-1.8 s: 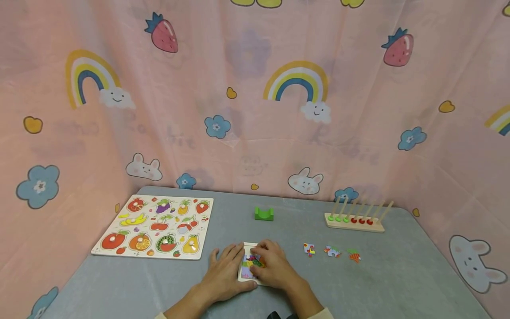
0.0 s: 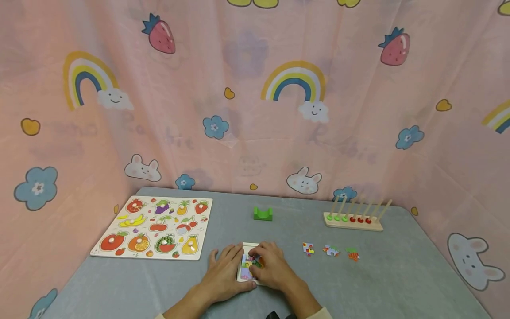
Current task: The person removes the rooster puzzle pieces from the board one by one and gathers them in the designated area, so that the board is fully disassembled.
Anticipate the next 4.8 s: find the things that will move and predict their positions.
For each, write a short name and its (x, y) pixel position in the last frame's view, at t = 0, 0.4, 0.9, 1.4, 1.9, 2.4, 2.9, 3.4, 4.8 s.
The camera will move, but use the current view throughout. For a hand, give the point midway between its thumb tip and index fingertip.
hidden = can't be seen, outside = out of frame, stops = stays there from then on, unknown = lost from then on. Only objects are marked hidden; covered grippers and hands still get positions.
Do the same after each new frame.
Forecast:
light blue puzzle piece with colorful tail feathers: (249, 261) (249, 260) (249, 260) (250, 260) (256, 254) (274, 249) (291, 252) (307, 256) (313, 267)
right hand: (257, 260) (258, 260) (256, 260) (257, 258) (263, 252) (280, 248) (297, 250) (313, 255) (318, 265)

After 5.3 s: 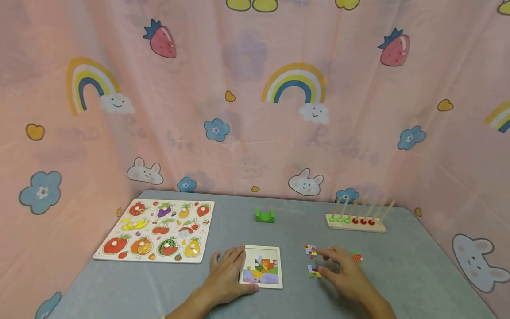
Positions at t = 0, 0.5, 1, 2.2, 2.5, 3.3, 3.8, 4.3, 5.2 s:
green, orange and blue puzzle piece: (261, 265) (261, 265) (261, 265) (261, 265) (261, 265) (261, 265) (261, 264) (262, 263) (274, 258)
right hand: (321, 258) (305, 248) (287, 245) (266, 256) (266, 258) (270, 258) (270, 259) (268, 259) (282, 254)

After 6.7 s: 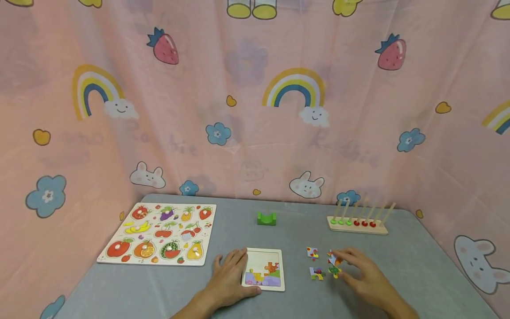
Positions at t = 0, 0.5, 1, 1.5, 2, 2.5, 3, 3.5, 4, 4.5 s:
green, orange and blue puzzle piece: (334, 265) (342, 272) stops
right hand: (338, 261) (346, 267) (346, 270) (347, 268) (343, 253) (319, 247) (291, 247) (279, 256) (277, 264) (276, 268)

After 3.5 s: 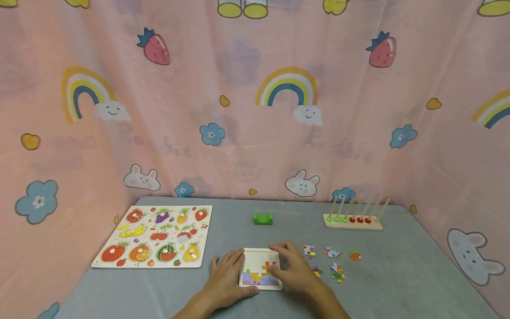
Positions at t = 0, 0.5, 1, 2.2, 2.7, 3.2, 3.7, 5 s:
orange puzzle piece: (269, 266) (269, 266) (270, 265) (273, 258) (286, 256) (309, 254) (335, 257) (358, 271)
right hand: (275, 255) (274, 263) (274, 267) (283, 255) (296, 253) (318, 252) (344, 254) (365, 268)

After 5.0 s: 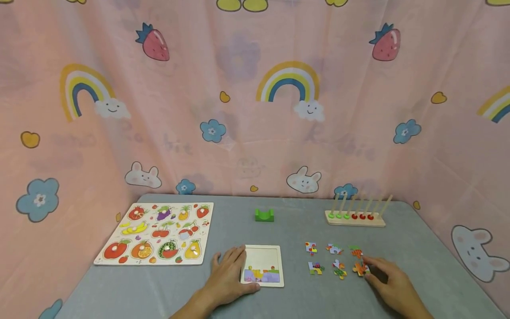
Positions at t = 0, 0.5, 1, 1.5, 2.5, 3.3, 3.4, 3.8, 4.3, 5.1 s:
right hand: (367, 265) (369, 265) (360, 250) (333, 245) (273, 253) (261, 262) (261, 263) (262, 266) (262, 268) (258, 271)

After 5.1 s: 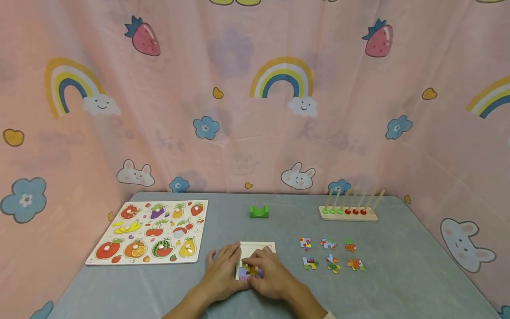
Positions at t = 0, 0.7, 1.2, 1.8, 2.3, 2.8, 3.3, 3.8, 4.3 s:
purple corner puzzle piece: (245, 272) (247, 272) (250, 272) (252, 272) (271, 269) (297, 269) (313, 275) (314, 282) (315, 286)
right hand: (253, 268) (255, 265) (258, 265) (260, 271) (278, 266) (303, 266) (317, 271) (318, 279) (319, 282)

